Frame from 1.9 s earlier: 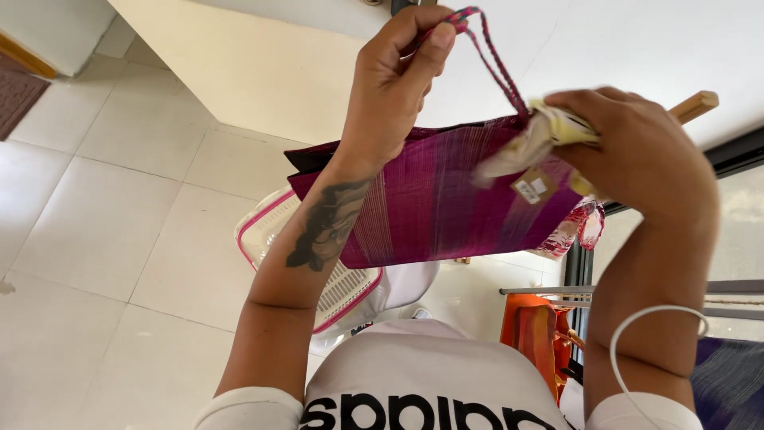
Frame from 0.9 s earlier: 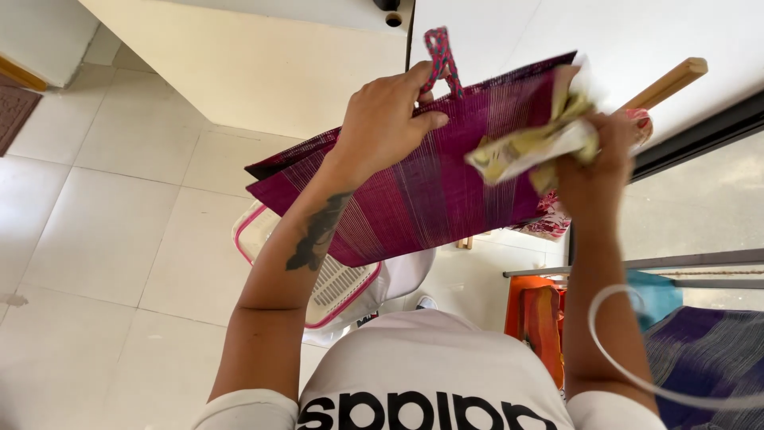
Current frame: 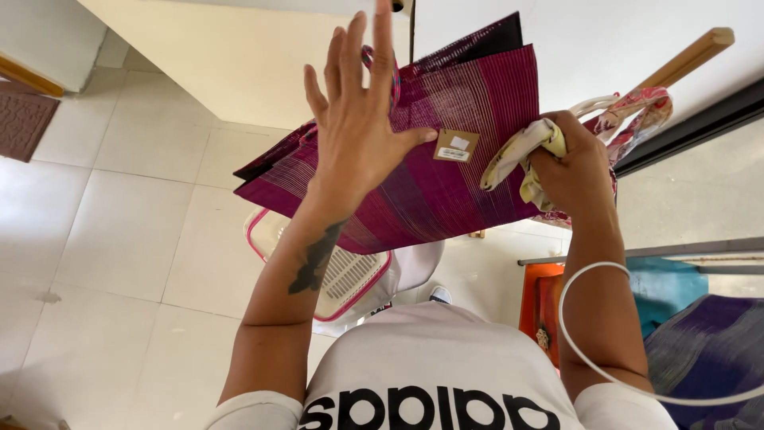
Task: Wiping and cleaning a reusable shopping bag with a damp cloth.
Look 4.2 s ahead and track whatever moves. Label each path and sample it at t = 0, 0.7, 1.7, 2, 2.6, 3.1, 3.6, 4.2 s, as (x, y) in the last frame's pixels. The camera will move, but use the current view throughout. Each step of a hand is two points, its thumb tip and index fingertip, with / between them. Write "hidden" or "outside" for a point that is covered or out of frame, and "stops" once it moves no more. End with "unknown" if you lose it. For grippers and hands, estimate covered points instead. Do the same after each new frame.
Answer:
magenta striped woven shopping bag: (412, 165) (395, 189) (395, 171) (392, 170) (381, 175) (380, 173) (387, 177) (429, 146)
yellow and white patterned cloth: (528, 155) (503, 175) (489, 138) (540, 191) (528, 196) (526, 214) (477, 133) (606, 99)
left hand: (431, 134)/(384, 19) (435, 132)/(439, 93) (423, 114)/(431, 95) (406, 118)/(414, 97) (358, 124)/(358, 104) (342, 115)/(349, 94) (420, 104)/(429, 90) (284, 142)/(241, 92)
right hand: (538, 156)/(536, 125) (511, 181)/(503, 142) (492, 162)/(486, 120) (548, 194)/(538, 175) (535, 203)/(528, 167) (540, 216)/(532, 198) (466, 144)/(466, 110) (586, 79)/(612, 76)

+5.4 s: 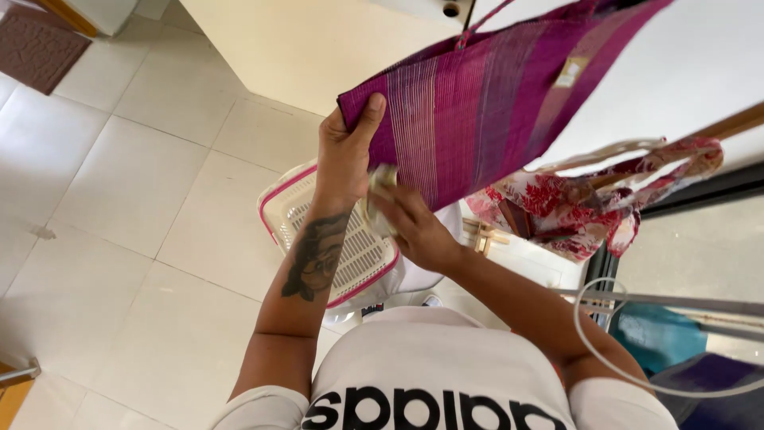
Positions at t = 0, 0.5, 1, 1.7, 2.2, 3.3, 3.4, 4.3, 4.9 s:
magenta striped woven shopping bag: (483, 107) (526, 96) (483, 160) (476, 163) (477, 143) (464, 125) (460, 124) (461, 149) (430, 152)
yellow and white patterned cloth: (382, 199) (469, 147) (540, 131) (532, 137) (634, 147) (525, 211) (575, 215) (536, 158) (385, 224)
left hand: (382, 99)/(384, 100) (444, 146)/(448, 107) (478, 164)/(492, 118) (495, 167)/(504, 58) (474, 79)/(458, 57) (447, 83)/(430, 64) (446, 82)/(427, 66) (491, 126)/(484, 97) outside/(430, 11)
right hand: (391, 221)/(371, 199) (474, 135)/(474, 72) (509, 121)/(509, 105) (512, 148)/(533, 101) (719, 146)/(673, 112) (539, 227)/(524, 206) (584, 233)/(573, 198) (515, 173)/(540, 114) (392, 243)/(368, 206)

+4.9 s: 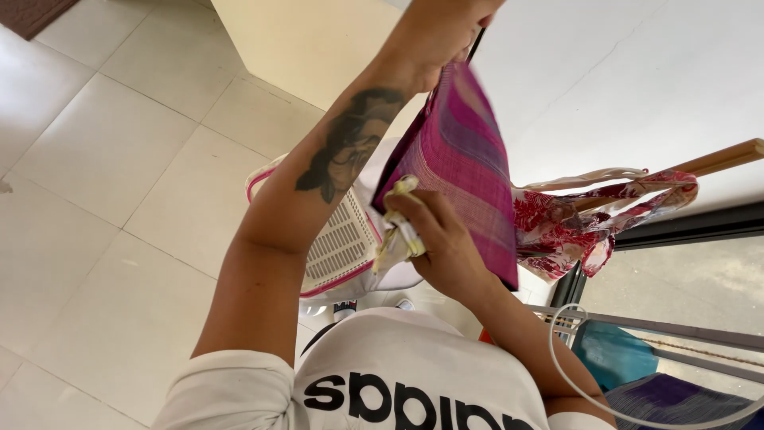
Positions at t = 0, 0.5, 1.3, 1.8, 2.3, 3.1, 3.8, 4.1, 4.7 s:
magenta striped woven shopping bag: (454, 161) (450, 125) (462, 162) (452, 162) (455, 171) (461, 183) (490, 172) (500, 165) (507, 155)
yellow and white patterned cloth: (400, 221) (505, 174) (475, 131) (480, 140) (549, 98) (558, 100) (596, 153) (714, 142) (458, 199)
left hand: outside/(481, 34) outside outside/(565, 21) outside/(561, 12) (529, 50)/outside (480, 102)/(496, 87) (475, 77)/(488, 79) (465, 63)/(480, 66) (470, 68)/(484, 72)
right hand: (402, 241)/(390, 201) (504, 187)/(520, 143) (489, 139)/(506, 116) (485, 147)/(498, 119) (554, 90)/(563, 42) (592, 110)/(571, 39) (621, 165)/(621, 112) (717, 150)/outside (481, 218)/(483, 180)

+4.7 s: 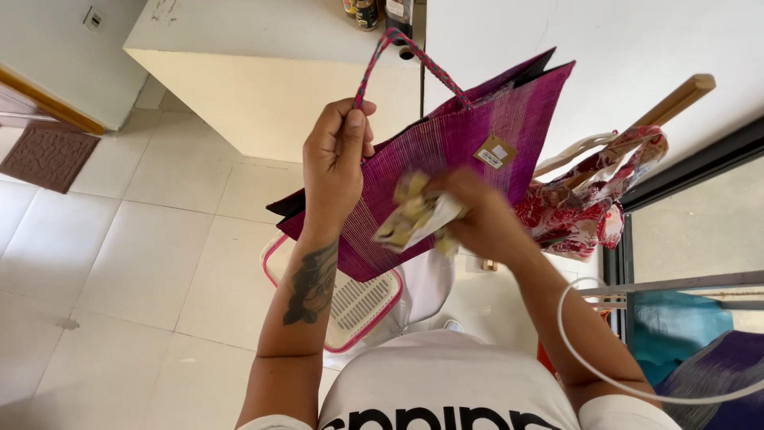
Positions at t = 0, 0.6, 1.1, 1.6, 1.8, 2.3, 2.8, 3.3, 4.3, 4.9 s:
magenta striped woven shopping bag: (424, 167) (431, 192) (438, 189) (443, 167) (441, 171) (440, 168) (441, 171) (434, 167) (435, 166) (422, 185)
yellow and white patterned cloth: (418, 213) (498, 109) (515, 100) (388, 241) (457, 157) (415, 246) (403, 298) (430, 170) (379, 234) (493, 109)
left hand: (357, 113)/(375, 109) (387, 187)/(354, 130) (357, 190)/(362, 195) (355, 174)/(362, 181) (354, 174)/(360, 183) (352, 171)/(356, 181) (353, 167)/(356, 181) (350, 168)/(353, 183) (349, 174)/(352, 185) (340, 181)/(344, 180)
right hand: (446, 221)/(431, 189) (514, 91)/(503, 60) (529, 81)/(547, 38) (413, 255)/(387, 240) (463, 169)/(461, 141) (438, 244)/(402, 235) (423, 294)/(397, 292) (433, 188)/(432, 150) (395, 243)/(376, 228) (493, 83)/(481, 42)

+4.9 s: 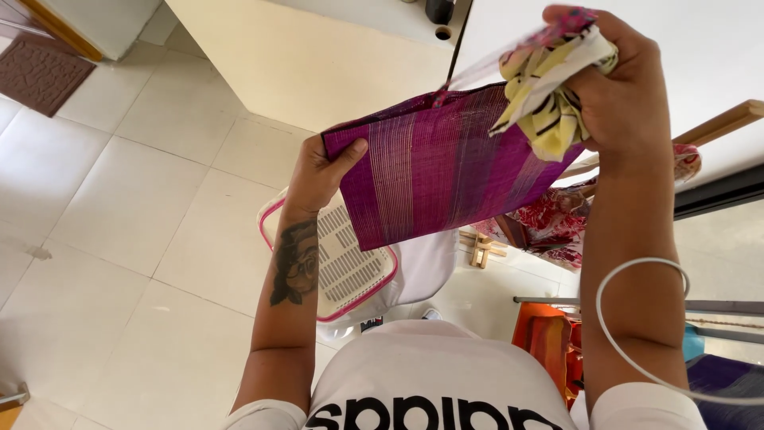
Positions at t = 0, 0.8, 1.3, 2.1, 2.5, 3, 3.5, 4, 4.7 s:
magenta striped woven shopping bag: (454, 161) (412, 197) (343, 212) (294, 188) (301, 194) (322, 203) (327, 195) (334, 185) (326, 185)
yellow and white patterned cloth: (549, 90) (505, 118) (484, 45) (487, 108) (444, 169) (455, 231) (402, 185) (400, 98) (365, 175)
left hand: (363, 144)/(368, 143) (444, 117)/(449, 103) (392, 85)/(399, 64) (269, 57)/(282, 57) (279, 50)/(281, 52) (277, 16)/(286, 17) unknown
right hand: (556, 61)/(556, 10) (498, 93)/(485, 56) (476, 57)/(479, 31) (503, 100)/(477, 47) (466, 159)/(439, 139) (495, 226)/(440, 191) (399, 196)/(392, 190) (397, 117)/(398, 83) (370, 165)/(357, 145)

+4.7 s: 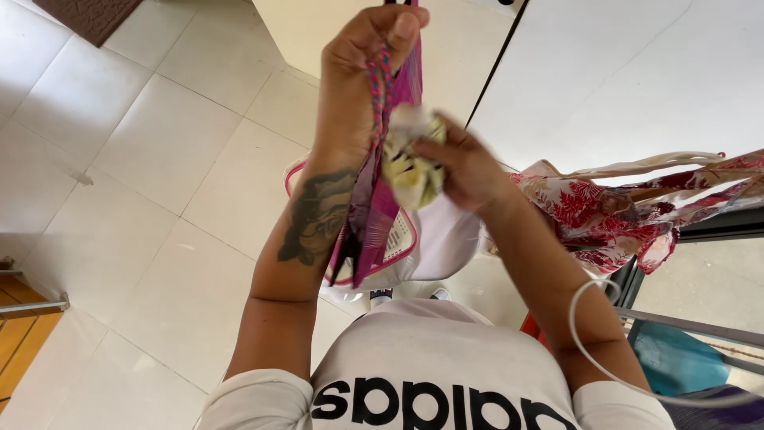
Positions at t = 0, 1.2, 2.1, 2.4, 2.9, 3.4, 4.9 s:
magenta striped woven shopping bag: (382, 167) (440, 173) (475, 165) (496, 162) (541, 165) (544, 172) (602, 189)
yellow and white patterned cloth: (413, 158) (571, 119) outside (760, 228) (611, 278) (557, 299) outside
left hand: (409, 31)/(419, 17) (475, 135)/(465, 86) (541, 142)/(544, 130) (600, 145)/(595, 134) (622, 144)/(617, 129) (637, 138)/(630, 120) (646, 149)/(652, 130)
right hand: (420, 148)/(410, 124) (552, 110)/(561, 84) outside outside (644, 271)/(647, 266) (565, 286)/(575, 273) outside

